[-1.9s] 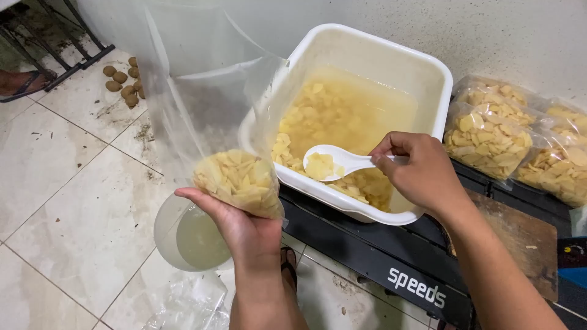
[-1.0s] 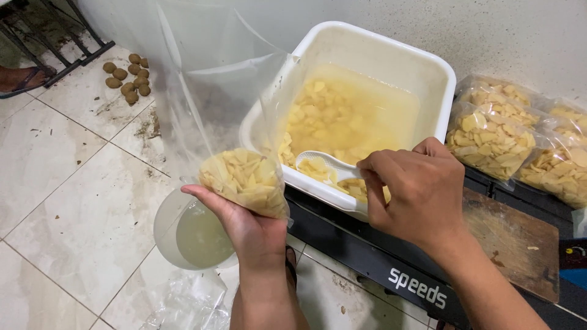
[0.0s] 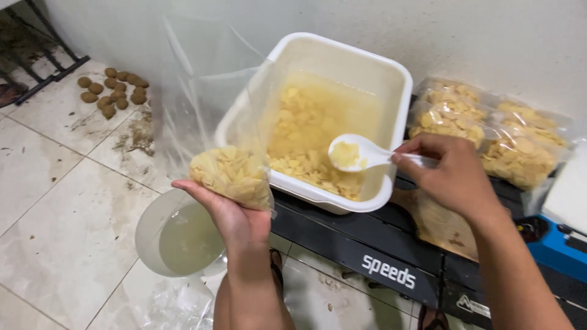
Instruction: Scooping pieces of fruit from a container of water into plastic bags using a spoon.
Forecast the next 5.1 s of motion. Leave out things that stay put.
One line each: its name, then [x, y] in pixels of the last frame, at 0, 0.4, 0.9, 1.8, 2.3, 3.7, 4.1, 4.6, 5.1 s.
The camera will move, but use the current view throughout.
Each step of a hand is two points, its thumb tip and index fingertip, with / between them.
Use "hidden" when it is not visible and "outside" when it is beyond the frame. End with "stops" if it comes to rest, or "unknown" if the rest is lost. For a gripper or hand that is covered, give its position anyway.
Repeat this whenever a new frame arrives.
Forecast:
clear plastic bag of fruit slices: [218, 124] [222, 123] [219, 123] [338, 221] [487, 270] [489, 248] [480, 240] [466, 228] [469, 235]
white plastic spoon: [374, 156] [351, 181] [339, 176] [537, 218] outside [544, 251] [533, 234] [520, 215] [535, 227]
left hand: [178, 188]/[212, 146] [170, 179]/[204, 151] [170, 177]/[205, 148] [317, 217]/[323, 171] [441, 253]/[438, 235] [410, 212]/[438, 211] [406, 212]/[434, 208] stops
right hand: [401, 162]/[399, 159] [373, 184]/[374, 177] [365, 174]/[365, 175] outside/[573, 235] outside outside [586, 241]/[573, 237] [559, 211]/[545, 213] [569, 229]/[553, 222]

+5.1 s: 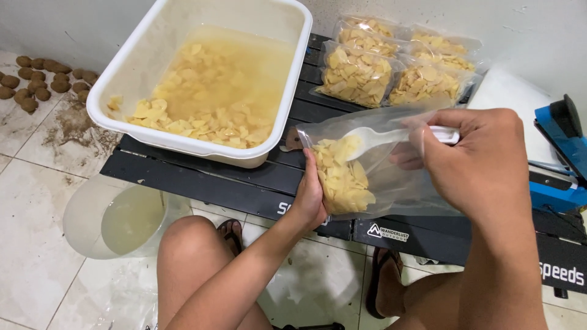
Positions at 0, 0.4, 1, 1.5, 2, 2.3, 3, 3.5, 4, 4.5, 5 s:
white plastic spoon: [393, 138] [396, 142] [397, 140] [397, 141] [398, 147] [394, 146] [406, 145] [394, 152] [382, 151] [391, 153] [401, 151]
right hand: [417, 132]/[408, 129] [427, 138]/[418, 127] [425, 132]/[426, 133] [422, 135]/[421, 137] [427, 139]/[429, 135] [422, 140]/[421, 141] [436, 138]/[432, 139] [426, 146]/[422, 144] [410, 147]/[411, 143] [423, 156]/[423, 145] [430, 149]/[430, 148]

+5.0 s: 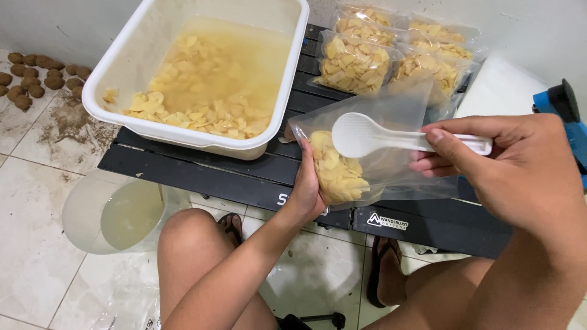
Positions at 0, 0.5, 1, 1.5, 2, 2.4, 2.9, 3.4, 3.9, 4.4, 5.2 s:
clear plastic bag of fruit slices: [365, 151] [368, 151] [368, 153] [381, 153] [385, 155] [385, 153] [381, 140] [386, 148] [376, 138] [377, 142] [384, 150]
white plastic spoon: [402, 139] [395, 138] [386, 145] [443, 174] [424, 182] [422, 180] [447, 145] [450, 148] [424, 142] [426, 142] [435, 147]
left hand: [301, 142]/[337, 140] [303, 142]/[339, 137] [304, 145]/[336, 140] [305, 151]/[337, 144] [316, 159]/[346, 148] [322, 159]/[336, 150] [352, 182]/[342, 149] [344, 180]/[341, 149] [350, 181]/[341, 146] [350, 181]/[339, 141] [350, 186]/[342, 140]
right hand: [431, 137]/[431, 136] [420, 132]/[419, 133] [415, 141]/[414, 135] [495, 169]/[476, 161] [479, 176]/[460, 166] [472, 173]/[458, 162] [495, 143]/[490, 128] [507, 133]/[505, 122] [454, 125]/[466, 121] [465, 124]/[475, 118] [486, 124]/[488, 119]

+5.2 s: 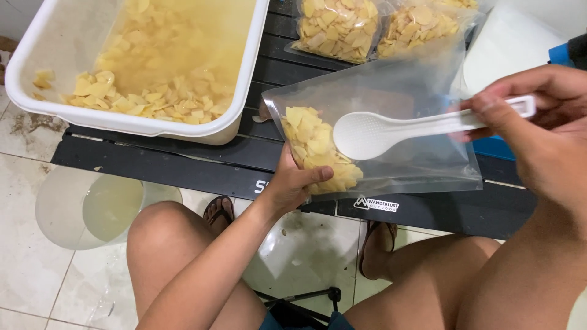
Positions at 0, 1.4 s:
clear plastic bag of fruit slices: [369, 130] [368, 160]
white plastic spoon: [427, 126] [515, 42]
left hand: [330, 175]/[322, 120] [294, 189]/[317, 143]
right hand: [488, 96]/[491, 88] [558, 92]/[534, 77]

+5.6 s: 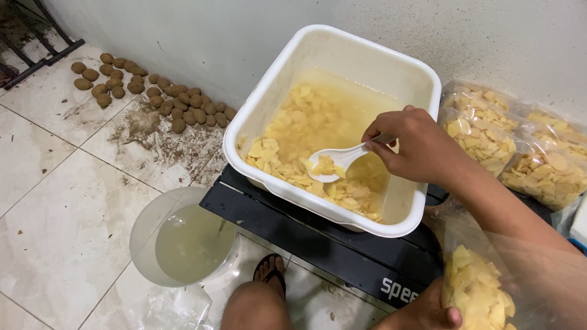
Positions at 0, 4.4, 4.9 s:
white plastic spoon: [350, 156] [316, 142] [316, 160]
right hand: [374, 146]/[369, 145] [341, 140]/[336, 139] [342, 152]/[336, 153]

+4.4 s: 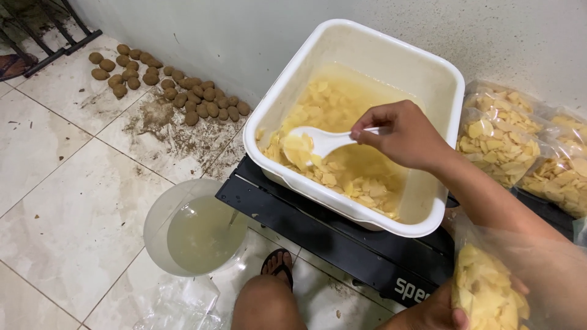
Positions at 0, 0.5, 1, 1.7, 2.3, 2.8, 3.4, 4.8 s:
clear plastic bag of fruit slices: hidden hidden [516, 286] [521, 294] [541, 273] [522, 262] outside [572, 315]
white plastic spoon: [334, 140] [335, 159] [337, 163] [378, 144] outside outside outside outside
right hand: [360, 138]/[355, 138] [362, 151]/[356, 152] [364, 157]/[361, 159] [419, 148]/[410, 144] outside outside outside outside

